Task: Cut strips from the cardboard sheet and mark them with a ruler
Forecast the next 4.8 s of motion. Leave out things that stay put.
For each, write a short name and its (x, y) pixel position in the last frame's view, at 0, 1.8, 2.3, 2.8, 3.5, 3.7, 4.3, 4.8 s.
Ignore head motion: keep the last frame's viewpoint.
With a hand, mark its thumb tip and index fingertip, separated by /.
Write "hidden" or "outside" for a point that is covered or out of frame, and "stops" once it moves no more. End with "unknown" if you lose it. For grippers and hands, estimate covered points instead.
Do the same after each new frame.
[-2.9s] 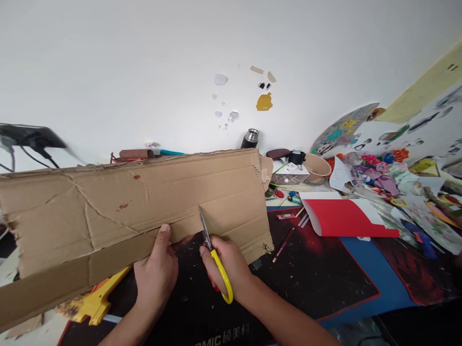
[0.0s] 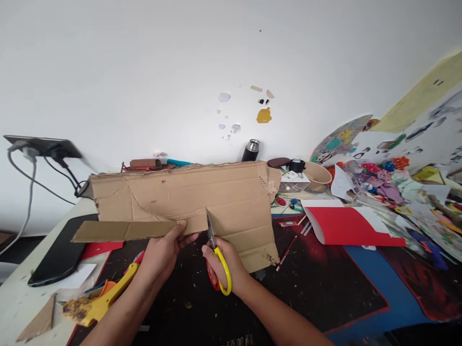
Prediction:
large cardboard sheet: (191, 197) hidden hidden (205, 184) (361, 217) (380, 232) (349, 226) (339, 224)
long cardboard strip: (141, 230) hidden hidden (123, 154) (185, 165) (179, 181) (156, 204) (172, 213)
scissors with yellow and red handles: (215, 249) (205, 256) (193, 284) (181, 286) stops
right hand: (200, 246)/(205, 256) (190, 265)/(190, 258) (181, 313)/(195, 291) (234, 262)/(224, 240) (323, 247)/(311, 258) (356, 250)/(345, 258) (325, 237)/(323, 257) (222, 224)/(222, 230)

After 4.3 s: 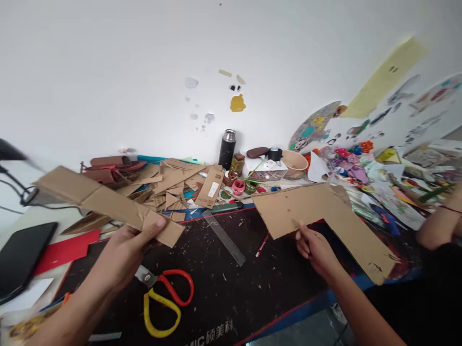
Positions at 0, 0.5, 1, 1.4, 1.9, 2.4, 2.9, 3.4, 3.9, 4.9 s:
large cardboard sheet: (321, 207) (297, 211) stops
long cardboard strip: (112, 204) (137, 212) (134, 215) (148, 214) (107, 210) (108, 219) (111, 224) (134, 237) (135, 285) (138, 287)
clear plastic ruler: (224, 237) hidden hidden hidden (228, 239) (225, 243) (205, 244) (201, 251) (213, 251) (196, 241)
left hand: (170, 218)/(168, 222) (183, 219)/(181, 225) (174, 220)/(173, 229) (170, 219)/(168, 228) (139, 209)/(134, 217) (140, 217)/(139, 222) (143, 219)/(141, 221) (167, 232)/(169, 227) (163, 235)/(170, 241) (166, 228)/(165, 241)
right hand: (298, 219)/(297, 238) (195, 218)/(197, 224) (177, 216)/(185, 228) (184, 214)/(190, 225) (206, 214)/(215, 217) (204, 225)/(210, 224) (185, 218)/(195, 223) (187, 214)/(192, 222) (180, 233)/(190, 237) (181, 234)/(188, 240)

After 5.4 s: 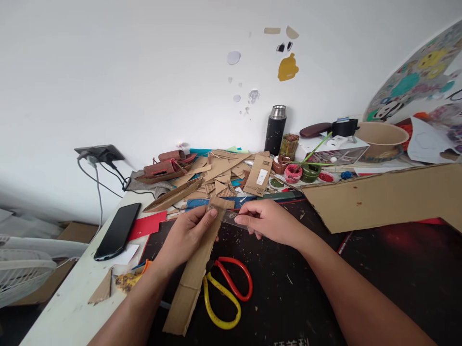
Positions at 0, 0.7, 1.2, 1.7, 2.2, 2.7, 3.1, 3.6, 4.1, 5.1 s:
long cardboard strip: (196, 264) (196, 266) (197, 266) (203, 267) (204, 268) (204, 272) (204, 273) (202, 274) (198, 260) (182, 226)
clear plastic ruler: (242, 223) (237, 221) (236, 220) hidden hidden hidden hidden hidden (268, 247) (276, 229)
left hand: (221, 210)/(217, 228) (221, 210)/(214, 229) (222, 209)/(215, 228) (228, 214)/(220, 234) (229, 215)/(220, 235) (224, 215)/(220, 226) (222, 215)/(219, 229) (221, 213)/(219, 229) (227, 233)/(223, 241) (192, 192)/(192, 193)
right hand: (234, 219)/(240, 226) (233, 219)/(242, 227) (233, 219)/(239, 225) (227, 223)/(235, 231) (225, 224)/(235, 230) (225, 226)/(236, 233) (226, 225)/(238, 234) (225, 226)/(237, 234) (229, 214)/(237, 222) (215, 300)/(218, 270)

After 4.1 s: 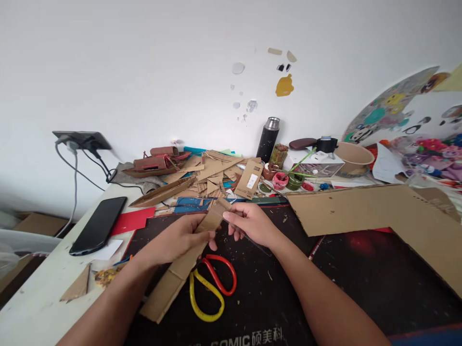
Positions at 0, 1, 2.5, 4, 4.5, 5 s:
long cardboard strip: (188, 257) (174, 223) (181, 206) (209, 238) (213, 240) (214, 240)
scissors with yellow and red handles: (201, 268) (196, 268) (219, 199) (218, 224) (220, 223) (222, 222)
clear plastic ruler: (256, 244) (267, 230) stops
left hand: (218, 232)/(213, 240) (187, 190)/(186, 192) (177, 182)/(187, 186) (205, 200)/(195, 195) (208, 202)/(200, 196) (208, 202)/(200, 198)
right hand: (221, 214)/(227, 222) (199, 296)/(204, 268) (217, 203)/(211, 204) (202, 227)/(201, 234) (204, 224)/(205, 234) (204, 224)/(212, 236)

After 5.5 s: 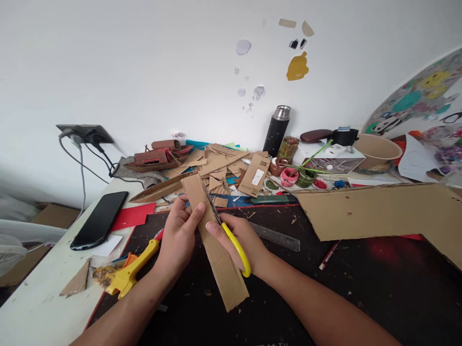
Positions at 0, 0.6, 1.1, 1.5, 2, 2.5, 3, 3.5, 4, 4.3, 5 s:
long cardboard strip: (214, 242) (213, 242) (211, 240) (184, 230) (195, 227) (208, 196) (185, 185) (195, 189) (198, 193) stops
scissors with yellow and red handles: (222, 223) (223, 223) (224, 222) (235, 206) (219, 229) (233, 211) (224, 216) (225, 221) stops
left hand: (208, 201)/(200, 195) (209, 202)/(201, 197) (206, 198)/(198, 195) (183, 187)/(178, 189) (188, 189)/(184, 195) (211, 200)/(205, 207) (192, 190)/(184, 190) (198, 199)/(187, 181) (202, 202)/(179, 173) (204, 201)/(181, 172) (204, 200)/(185, 174)
right hand: (203, 224)/(215, 238) (205, 222)/(215, 238) (208, 218)/(217, 237) (224, 200)/(220, 217) (197, 237)/(211, 237) (216, 208)/(223, 218) (219, 217)/(206, 219) (207, 223)/(210, 228) (205, 225)/(211, 230) (204, 225)/(216, 235) (204, 223)/(218, 236)

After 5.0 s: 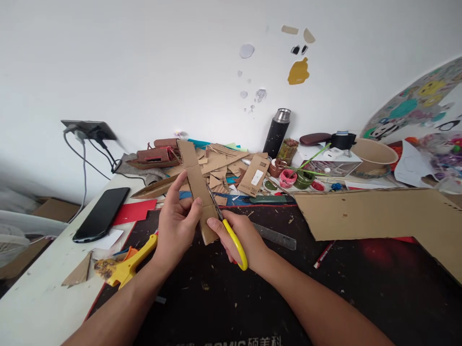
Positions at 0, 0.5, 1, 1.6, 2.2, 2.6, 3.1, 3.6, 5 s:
long cardboard strip: (199, 192) (200, 192) (202, 195) (202, 194) (206, 197) (208, 199) (209, 200) (210, 201) (197, 192)
left hand: (205, 197)/(187, 172) (204, 196)/(185, 171) (208, 200)/(188, 172) (205, 199)/(188, 173) (210, 203)/(197, 176) (212, 205)/(201, 177) (213, 204)/(198, 177) (215, 203)/(199, 177) (200, 194)/(182, 172)
right hand: (204, 219)/(217, 232) (212, 213)/(209, 221) (204, 231)/(207, 227) (211, 231)/(203, 221) (208, 217)/(213, 230) (207, 216)/(212, 228) (206, 216)/(212, 230) (207, 214)/(215, 231) (220, 211)/(208, 221)

